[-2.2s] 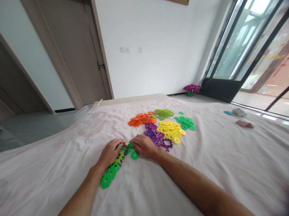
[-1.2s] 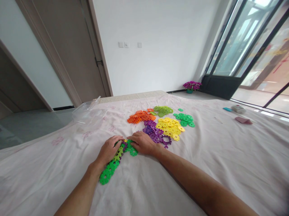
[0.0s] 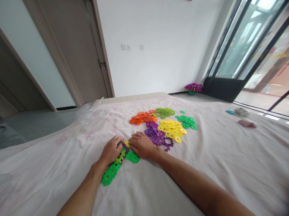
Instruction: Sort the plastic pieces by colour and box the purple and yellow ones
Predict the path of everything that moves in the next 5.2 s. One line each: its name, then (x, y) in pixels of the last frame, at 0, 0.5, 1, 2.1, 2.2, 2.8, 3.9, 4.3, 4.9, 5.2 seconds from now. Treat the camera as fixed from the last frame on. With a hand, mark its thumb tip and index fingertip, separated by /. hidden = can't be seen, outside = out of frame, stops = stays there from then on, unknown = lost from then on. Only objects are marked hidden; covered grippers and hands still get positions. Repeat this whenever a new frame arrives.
yellow snowflake disc: (127, 143) (127, 145) (141, 128) hidden hidden hidden hidden hidden hidden hidden
right hand: (130, 147)/(130, 147) (128, 149)/(124, 143) (143, 128)/(139, 125) (130, 149)/(129, 148) (129, 150)/(129, 149) (130, 149)/(129, 149) (132, 148)/(129, 149) stops

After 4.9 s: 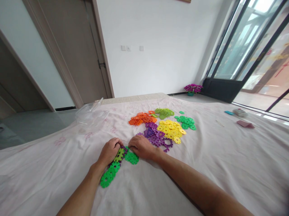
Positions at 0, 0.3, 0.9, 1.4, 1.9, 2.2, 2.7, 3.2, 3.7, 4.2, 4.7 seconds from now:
lime green square grid piece: (119, 155) (119, 155) (119, 155) (119, 155) (119, 155) (119, 155) (119, 155) (120, 152) (119, 148) (118, 147) (124, 149)
purple solid square piece: (140, 143) (140, 143) (140, 143) (140, 143) (140, 143) (140, 143) (140, 143) (140, 143) (137, 151) (138, 156) (138, 156)
left hand: (119, 144)/(122, 147) (119, 145)/(122, 147) (120, 144)/(123, 145) (120, 144)/(122, 144) (117, 142)/(118, 142) (114, 143)/(115, 144) (124, 147)/(128, 143) (118, 144)/(123, 145) (125, 148)/(125, 145) (122, 141)/(121, 138) (124, 140)/(123, 133)
right hand: (131, 148)/(129, 149) (132, 149)/(129, 149) (131, 149)/(129, 149) (131, 148)/(130, 149) (131, 149)/(130, 150) (131, 148)/(130, 149) (132, 147)/(130, 148) (144, 132)/(144, 128) (145, 131)/(146, 131) (133, 139)/(132, 137) (130, 139)/(131, 143)

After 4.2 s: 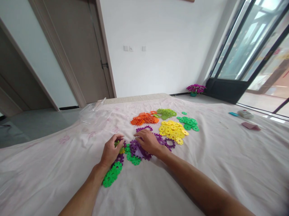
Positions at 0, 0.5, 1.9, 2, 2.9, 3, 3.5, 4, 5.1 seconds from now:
lime green square grid piece: (121, 147) (127, 149) (147, 127) (152, 123) (165, 114) (165, 114) hidden hidden hidden
left hand: (124, 141)/(123, 138) (127, 139)/(125, 133) (120, 141)/(122, 139) (121, 141)/(123, 140) (122, 143)/(125, 143) (123, 143)/(125, 143) (119, 146)/(124, 146) (126, 151)/(131, 143) (125, 145)/(123, 146)
right hand: (136, 139)/(134, 137) (133, 139)/(133, 143) (149, 127)/(147, 127) (155, 122)/(153, 122) (166, 119)/(165, 116) (164, 122)/(162, 118) (147, 132)/(142, 131) (135, 148)/(131, 146) (134, 147)/(131, 145)

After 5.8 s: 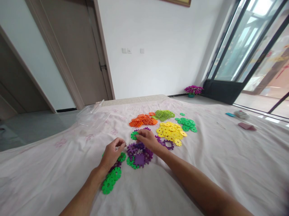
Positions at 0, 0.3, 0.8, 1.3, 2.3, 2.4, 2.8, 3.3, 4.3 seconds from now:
green snowflake disc: (135, 136) (141, 136) (158, 120) stops
left hand: (125, 143)/(125, 145) (123, 146)/(123, 147) (122, 146)/(123, 146) (116, 152)/(123, 149) (113, 152)/(119, 150) (113, 153)/(119, 150) (110, 153)/(118, 150) (116, 152)/(121, 150) (117, 144)/(117, 144)
right hand: (136, 136)/(136, 139) (141, 136)/(143, 138) (148, 129)/(147, 125) (144, 136)/(140, 133) (142, 138)/(137, 136) stops

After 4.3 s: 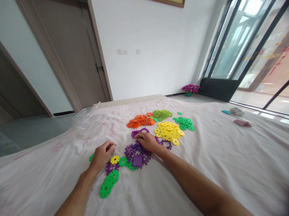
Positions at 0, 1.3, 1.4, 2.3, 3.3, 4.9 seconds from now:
yellow snowflake disc: (115, 160) (115, 160) (115, 160) (115, 160) (138, 130) hidden
small bunch of green discs: (131, 165) (131, 165) (131, 165) (131, 165) (131, 165) (147, 129)
left hand: (114, 146)/(115, 146) (118, 149)/(119, 150) (119, 150)/(121, 150) (102, 143)/(104, 141) (111, 148)/(114, 144) (111, 148)/(114, 144)
right hand: (139, 140)/(135, 139) (139, 140)/(134, 139) (140, 140)/(135, 139) (128, 163)/(123, 156) (140, 130)/(143, 135) (146, 129)/(147, 128)

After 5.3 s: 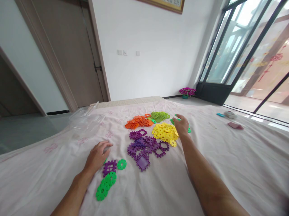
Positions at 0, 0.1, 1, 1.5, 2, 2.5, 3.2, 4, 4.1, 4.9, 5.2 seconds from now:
green snowflake disc: (121, 164) (121, 164) (121, 165) (122, 164) (122, 164) (122, 164) (122, 165) (123, 162) (125, 160) stops
right hand: (174, 118)/(175, 115) (171, 118)/(171, 115) (120, 175)/(118, 164) (122, 172)/(121, 163) (122, 172)/(121, 162) (122, 172)/(121, 162) (122, 172)/(121, 162) (123, 169)/(121, 159) (125, 166)/(122, 157) (126, 161)/(126, 157) (126, 160)/(125, 158)

